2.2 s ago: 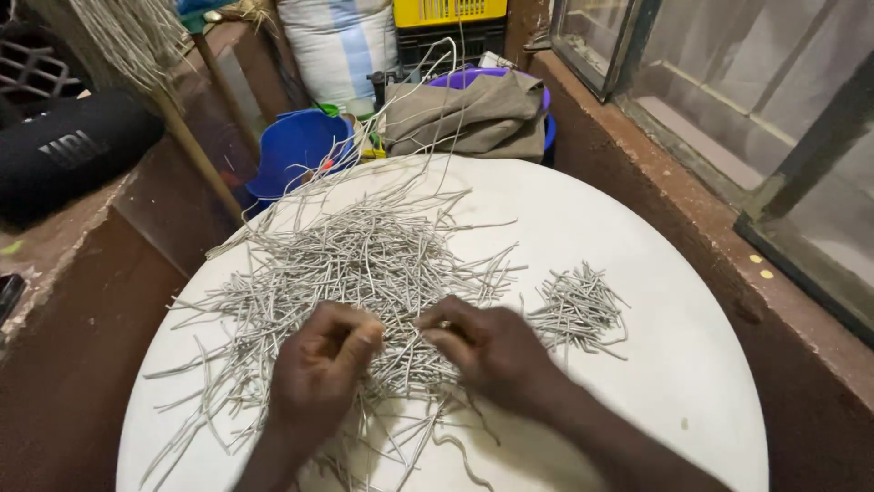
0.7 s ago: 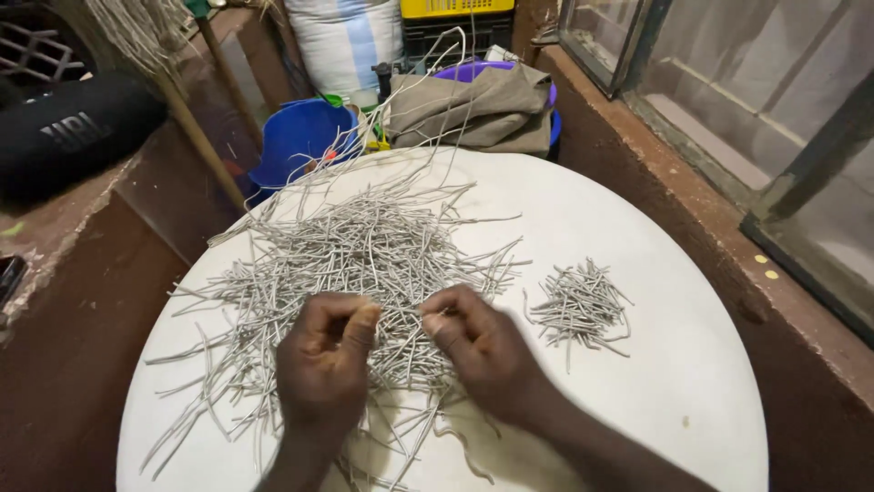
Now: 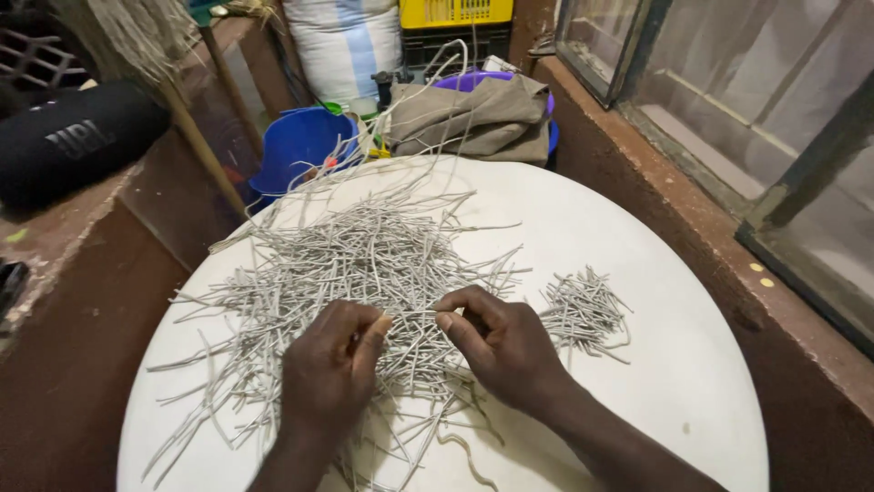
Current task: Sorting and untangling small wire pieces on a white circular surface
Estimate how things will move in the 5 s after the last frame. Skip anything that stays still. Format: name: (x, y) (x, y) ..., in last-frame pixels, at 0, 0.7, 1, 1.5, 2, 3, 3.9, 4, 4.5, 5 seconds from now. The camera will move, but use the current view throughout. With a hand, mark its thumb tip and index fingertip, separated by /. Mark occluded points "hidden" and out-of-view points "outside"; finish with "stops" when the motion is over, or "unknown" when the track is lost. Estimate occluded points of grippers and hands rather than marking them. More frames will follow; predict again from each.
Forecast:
thin grey wire piece: (414, 314) (394, 320) (405, 306) (437, 316) (420, 304) (389, 329) (382, 321) (418, 316) (376, 320) (379, 332)
left hand: (385, 322)/(380, 330) (370, 312)/(366, 318) (358, 308)/(355, 309) (398, 329)/(402, 322) (377, 318)/(375, 309) (373, 312)/(396, 310) (364, 305)/(378, 299) (375, 328)/(387, 306) (359, 308)/(371, 305) (364, 310)/(380, 304)
right hand: (440, 320)/(437, 320) (430, 353)/(412, 329) (449, 326)/(446, 325) (477, 314)/(471, 315) (464, 312)/(462, 316) (406, 375)/(396, 339) (408, 360)/(392, 326) (464, 332)/(449, 320) (399, 369)/(385, 338) (399, 382)/(392, 355)

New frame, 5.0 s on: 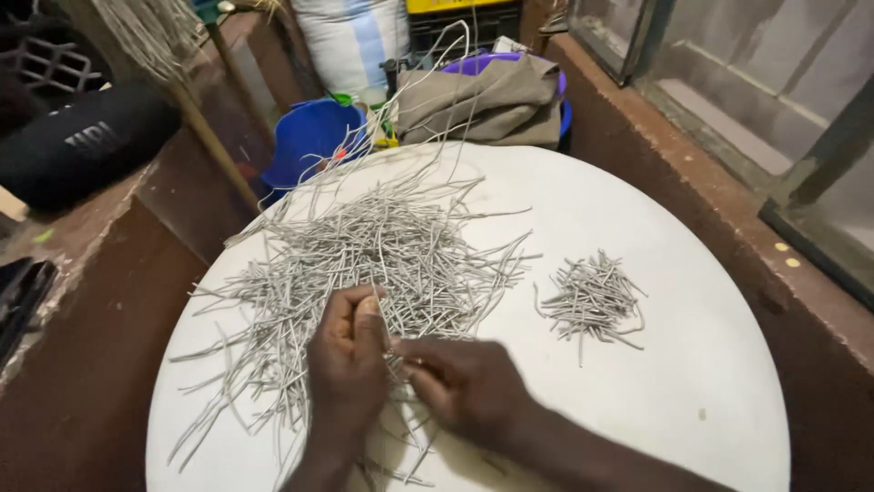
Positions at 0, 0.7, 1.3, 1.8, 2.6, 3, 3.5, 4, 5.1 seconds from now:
thin grey wire piece: (385, 325) (386, 333) (380, 340) (440, 324) (434, 296) (427, 328) (457, 318) (431, 349) (448, 308)
left hand: (370, 304)/(386, 297) (371, 305)/(386, 296) (367, 305)/(387, 295) (421, 331)/(430, 311) (397, 318)/(402, 304) (413, 320)/(441, 321) (416, 332)/(427, 314) (415, 324)/(436, 333) (401, 315)/(424, 300)
right hand: (406, 374)/(398, 348) (405, 375)/(403, 351) (396, 402)/(391, 375) (462, 336)/(450, 332) (472, 298)/(463, 322) (426, 358)/(450, 385) (503, 326)/(497, 356) (435, 391)/(449, 397) (499, 304)/(479, 330)

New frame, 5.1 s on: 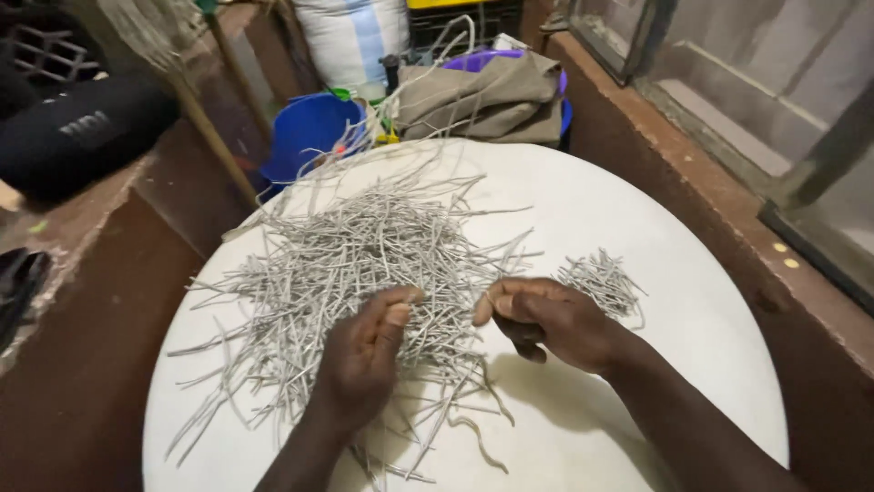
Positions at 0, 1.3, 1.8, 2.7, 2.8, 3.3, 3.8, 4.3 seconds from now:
thin grey wire piece: (448, 303) (428, 314) (434, 316) (467, 320) (463, 314) (435, 325) (459, 323) (442, 332)
left hand: (400, 310)/(423, 295) (423, 326)/(429, 304) (416, 317)/(425, 300) (457, 339)/(467, 313) (452, 335)/(461, 308) (409, 316)/(428, 306) (400, 348)/(424, 320) (423, 323)/(431, 302)
right hand: (499, 301)/(479, 326) (438, 335)/(447, 346) (445, 334)/(456, 342) (460, 347)/(473, 367) (451, 344)/(454, 363) (445, 342)/(470, 359) (495, 324)/(517, 348) (452, 348)/(488, 365)

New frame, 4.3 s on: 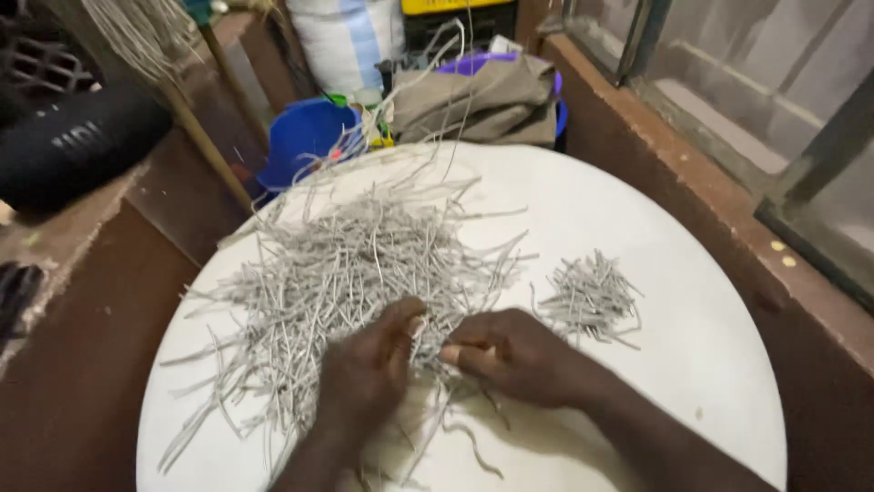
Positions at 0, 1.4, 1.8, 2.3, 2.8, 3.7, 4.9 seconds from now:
thin grey wire piece: (433, 336) (434, 317) (453, 340) (445, 347) (444, 339) (539, 301) hidden
left hand: (414, 327)/(422, 306) (391, 327)/(407, 317) (407, 345)/(412, 344) (395, 371)/(410, 330) (433, 333)/(449, 346) (539, 309)/(530, 332) (406, 242)/(401, 249)
right hand: (443, 353)/(480, 369) (467, 319)/(474, 352) (493, 362)/(515, 375) (493, 362)/(500, 370) (442, 368)/(467, 378) (658, 190)/(616, 251) (528, 229)/(530, 259)

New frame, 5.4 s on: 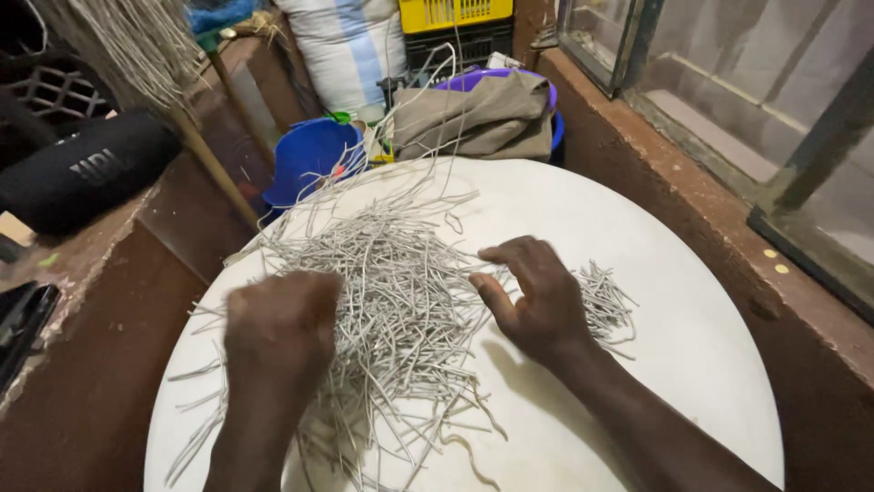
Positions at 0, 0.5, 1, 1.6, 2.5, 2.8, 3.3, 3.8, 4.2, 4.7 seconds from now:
thin grey wire piece: (407, 277) (428, 307) (432, 314) (446, 335) (416, 312) (446, 343) (427, 333) (438, 333) (437, 349) (442, 350)
left hand: (320, 300)/(331, 312) (390, 328)/(398, 311) (400, 323)/(410, 325) (416, 360)/(425, 353) (393, 319)/(409, 291) (398, 379)/(426, 345) (347, 307)/(378, 299) (414, 350)/(399, 371) (400, 334)/(406, 364) (418, 360)/(434, 391)
right hand: (475, 277)/(483, 258) (460, 309)/(464, 319) (461, 311)/(453, 328) (473, 335)/(475, 347) (433, 336)/(428, 362) (466, 345)/(488, 357) (445, 342)/(454, 353) (471, 330)/(460, 334) (470, 345)/(465, 352) (469, 341)/(466, 351)

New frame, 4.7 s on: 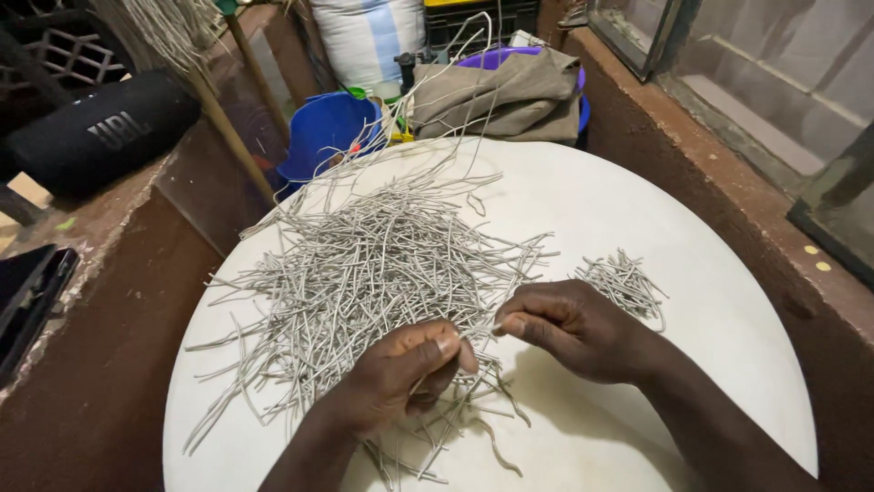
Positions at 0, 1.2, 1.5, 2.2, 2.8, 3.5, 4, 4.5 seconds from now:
thin grey wire piece: (478, 332) (490, 342) (465, 316) (474, 312) (470, 316) (465, 307) (469, 320) (488, 368)
left hand: (453, 341)/(468, 373) (468, 346)/(456, 368) (450, 315)/(472, 338) (455, 316)/(470, 335) (449, 314)/(471, 311) (454, 311)/(470, 303) (455, 324)/(457, 322) (465, 384)/(468, 369)
right hand: (507, 324)/(501, 334) (513, 345)/(536, 362) (485, 309)/(479, 334) (491, 306)/(482, 339) (490, 315)/(482, 350) (481, 309)/(477, 350) (483, 325)/(508, 358) (504, 381)/(531, 404)

